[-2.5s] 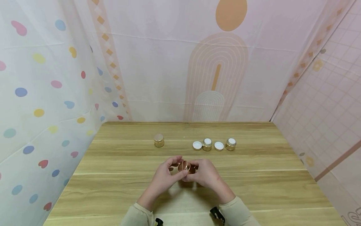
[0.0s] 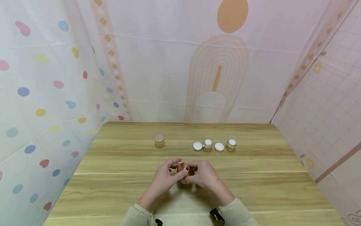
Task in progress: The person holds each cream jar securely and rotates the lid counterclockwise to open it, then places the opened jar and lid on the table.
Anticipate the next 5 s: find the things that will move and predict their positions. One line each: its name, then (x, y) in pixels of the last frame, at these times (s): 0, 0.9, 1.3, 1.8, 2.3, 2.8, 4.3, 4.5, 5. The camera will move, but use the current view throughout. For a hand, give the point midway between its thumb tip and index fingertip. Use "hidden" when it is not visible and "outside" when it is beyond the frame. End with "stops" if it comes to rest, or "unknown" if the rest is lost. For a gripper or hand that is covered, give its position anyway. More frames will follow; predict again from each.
amber cream jar: (190, 171) (190, 171) (190, 172) (191, 173) (191, 172) (194, 170) (187, 158) (187, 158) (187, 147)
gold jar lid with white lining: (183, 168) (183, 169) (184, 170) (183, 172) (179, 171) (171, 165) (175, 157) (174, 157) (177, 149)
left hand: (176, 164) (176, 164) (180, 170) (178, 173) (176, 172) (169, 165) (169, 158) (168, 157) (169, 149)
right hand: (173, 175) (173, 175) (175, 176) (176, 178) (177, 177) (182, 173) (177, 159) (177, 159) (178, 148)

